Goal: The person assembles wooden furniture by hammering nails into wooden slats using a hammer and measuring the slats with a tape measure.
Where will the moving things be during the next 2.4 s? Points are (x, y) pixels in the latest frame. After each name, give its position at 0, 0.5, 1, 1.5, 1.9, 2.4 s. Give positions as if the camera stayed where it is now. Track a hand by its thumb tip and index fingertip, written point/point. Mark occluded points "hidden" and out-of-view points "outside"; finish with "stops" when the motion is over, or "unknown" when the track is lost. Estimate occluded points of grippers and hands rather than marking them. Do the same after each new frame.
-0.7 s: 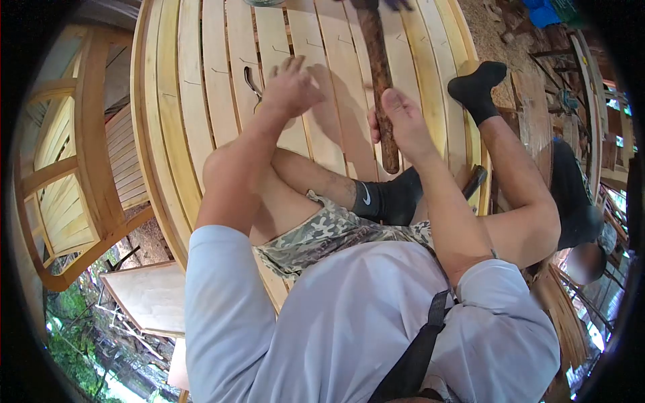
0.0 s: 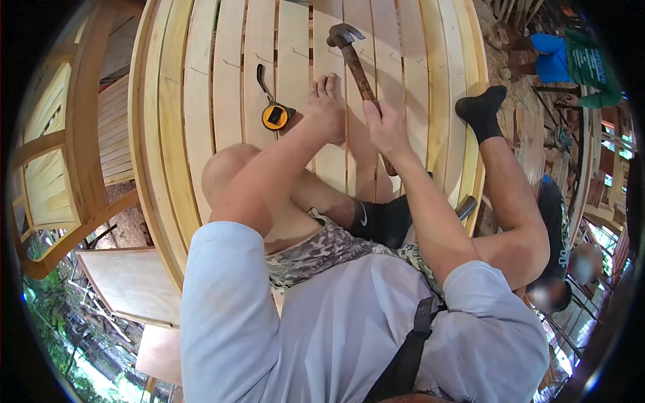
claw hammer with wooden handle: (365, 91) (363, 89) (365, 82) (398, 141) (427, 174) (494, 194)
left hand: (336, 133)/(334, 78) (334, 128)/(333, 81) (331, 135)/(333, 93) (328, 87)/(307, 83) (305, 69)/(286, 77) (268, 46)/(265, 76)
right hand: (367, 103)/(370, 114) (368, 103)/(373, 107) (367, 103)/(371, 110) (405, 169)/(409, 169) (440, 190)/(446, 187) (549, 365)/(546, 369)

